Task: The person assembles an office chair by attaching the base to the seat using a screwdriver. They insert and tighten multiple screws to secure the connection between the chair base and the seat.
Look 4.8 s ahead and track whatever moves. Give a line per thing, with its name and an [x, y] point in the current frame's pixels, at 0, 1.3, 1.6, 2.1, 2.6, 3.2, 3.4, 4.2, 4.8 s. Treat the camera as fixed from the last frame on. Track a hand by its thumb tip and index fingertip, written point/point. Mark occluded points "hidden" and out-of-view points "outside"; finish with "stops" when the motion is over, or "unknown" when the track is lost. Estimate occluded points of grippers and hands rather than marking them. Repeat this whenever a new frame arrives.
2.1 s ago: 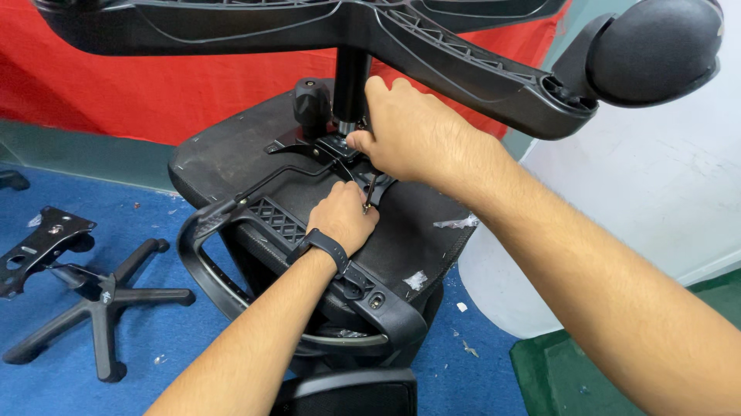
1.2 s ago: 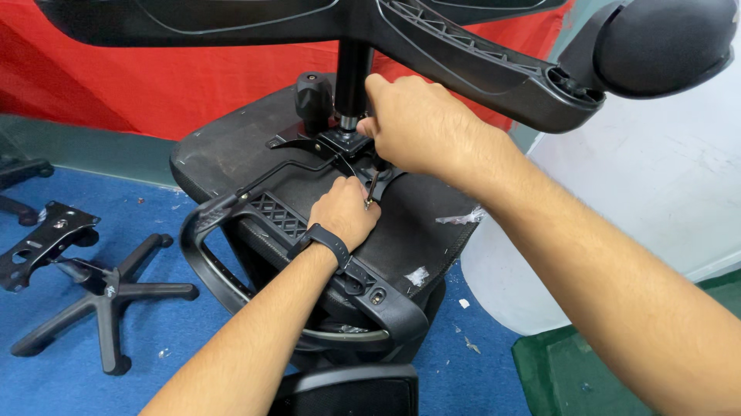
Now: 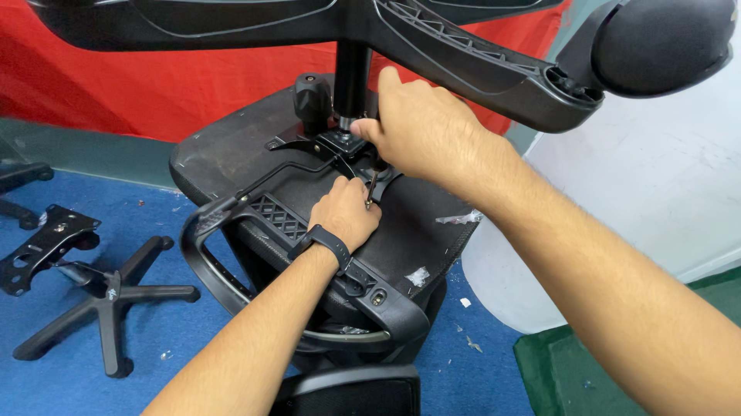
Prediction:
black-handled screwdriver: [377, 164] [384, 163] [385, 165] [380, 159] [385, 168] [380, 181] [372, 154] [364, 155] [378, 173]
right hand: [366, 134]/[396, 106] [379, 146]/[394, 126] [368, 133]/[405, 113] [382, 156]/[369, 142] [387, 153]/[376, 126] [368, 152]/[389, 120] [383, 164]/[364, 135] [377, 154]/[357, 129] [367, 139]/[381, 108]

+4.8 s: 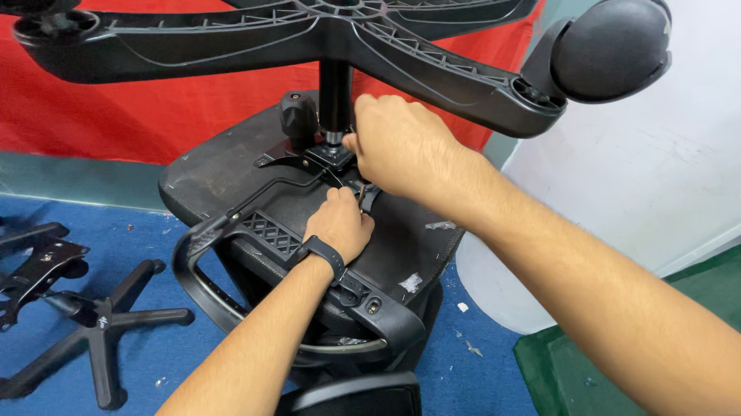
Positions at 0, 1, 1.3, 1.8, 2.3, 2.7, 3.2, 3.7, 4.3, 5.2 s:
black-handled screwdriver: [366, 183] [351, 153] [357, 172] [362, 167] [367, 170] [369, 169] [359, 164] [358, 159] [366, 177] [367, 178]
left hand: [364, 216]/[347, 203] [361, 213]/[349, 198] [362, 214]/[355, 197] [365, 223]/[355, 209] [340, 204]/[341, 201] [354, 218]/[348, 195] [353, 221]/[355, 207] [352, 221]/[355, 207] [356, 227]/[348, 209] [353, 234]/[350, 217]
right hand: [353, 151]/[365, 121] [358, 159]/[341, 149] [328, 141]/[342, 119] [348, 157]/[357, 116] [357, 145]/[373, 128] [366, 144]/[371, 138] [365, 155]/[354, 148] [351, 168]/[342, 135] [346, 140]/[374, 129] [337, 140]/[380, 123]

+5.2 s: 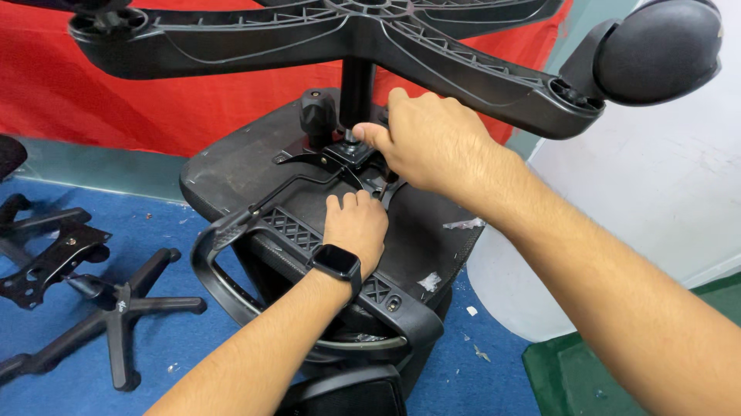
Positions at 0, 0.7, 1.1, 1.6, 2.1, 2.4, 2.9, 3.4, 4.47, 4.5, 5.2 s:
black-handled screwdriver: [391, 176] [378, 167] [386, 172] [390, 172] [393, 173] [391, 175] [391, 174] [388, 170] [385, 171] [385, 172] [386, 166]
left hand: [371, 230]/[369, 214] [371, 229]/[369, 212] [381, 217]/[370, 195] [381, 219]/[371, 210] [380, 218]/[370, 207] [378, 217]/[366, 209] [377, 217]/[365, 210] [378, 218]/[366, 211] [378, 218]/[367, 206] [378, 218]/[366, 206] [382, 218]/[372, 212]
right hand: [364, 136]/[406, 120] [373, 154]/[366, 136] [383, 150]/[380, 134] [392, 153]/[384, 145] [393, 153]/[390, 138] [388, 152]/[412, 136] [392, 156]/[391, 136] [392, 160]/[378, 145] [370, 142]/[384, 106] [367, 137]/[390, 104] [388, 162]/[377, 132]

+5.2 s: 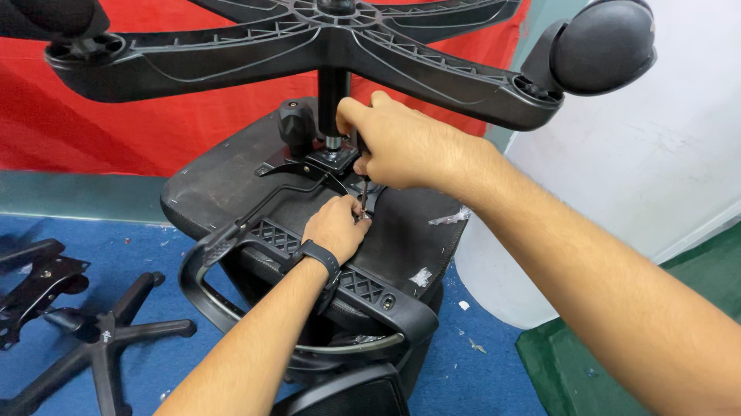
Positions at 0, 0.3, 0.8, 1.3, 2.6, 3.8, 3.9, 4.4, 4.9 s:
black-handled screwdriver: [365, 169] [385, 172] [437, 210] [436, 233] [439, 226] [380, 163] [377, 163] [372, 176] [369, 170]
right hand: [366, 165]/[354, 137] [386, 166]/[389, 139] [474, 216]/[479, 213] [466, 238]/[470, 240] [466, 220]/[469, 218] [375, 136]/[388, 123] [367, 131]/[392, 123] [361, 152]/[385, 127] [364, 157]/[367, 142]

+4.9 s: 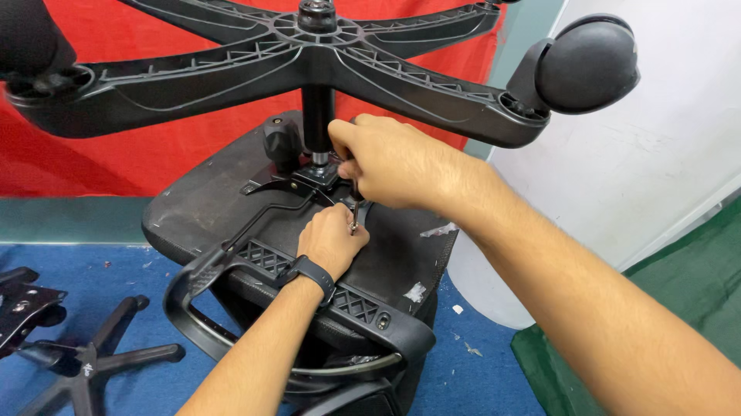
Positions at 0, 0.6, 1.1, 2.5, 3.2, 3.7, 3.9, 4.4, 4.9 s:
black-handled screwdriver: [355, 187] [355, 196] [352, 199] [339, 206] [351, 201] [352, 211] [354, 201] [354, 203] [355, 176]
right hand: [350, 174]/[353, 158] [334, 170]/[336, 128] [331, 164]/[349, 134] [333, 189]/[318, 162] [335, 162]/[338, 131] [334, 176]/[333, 143] [327, 151]/[344, 135] [333, 172]/[332, 150] [356, 176]/[339, 153]

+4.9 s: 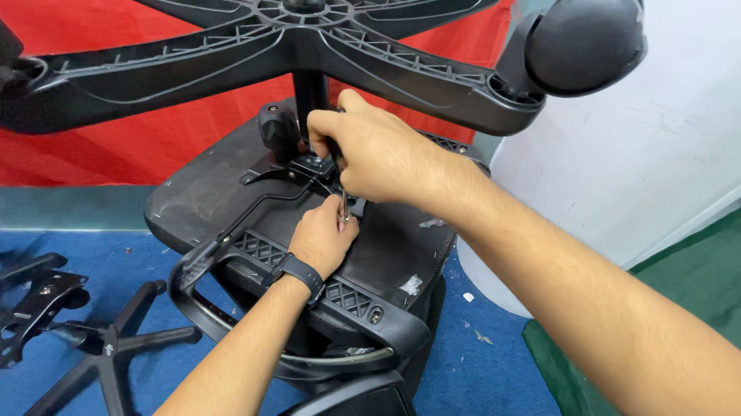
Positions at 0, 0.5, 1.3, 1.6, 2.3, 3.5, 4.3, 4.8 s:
black-handled screwdriver: [340, 169] [339, 184] [352, 205] [380, 222] [423, 282] [421, 236] stops
black wheeled chair base with gas lift and mounting plate: [309, 86] [309, 86] [309, 86] [309, 86] [309, 82] [288, 89] [280, 83] [277, 81]
small metal screw: [345, 218] [344, 221] [342, 218] [332, 206] hidden hidden hidden hidden
left hand: [352, 219]/[343, 218] [353, 222]/[342, 217] [349, 218]/[338, 216] [336, 210]/[333, 202] [328, 221]/[321, 199] [319, 218]/[309, 205] [313, 215]/[306, 200] [316, 218]/[303, 206]
right hand: [342, 169]/[323, 144] [343, 178]/[318, 156] [334, 166]/[341, 146] [390, 239]/[402, 200] [440, 313]/[442, 307] [421, 254]/[439, 232] [423, 254]/[436, 236] [423, 255]/[435, 238]

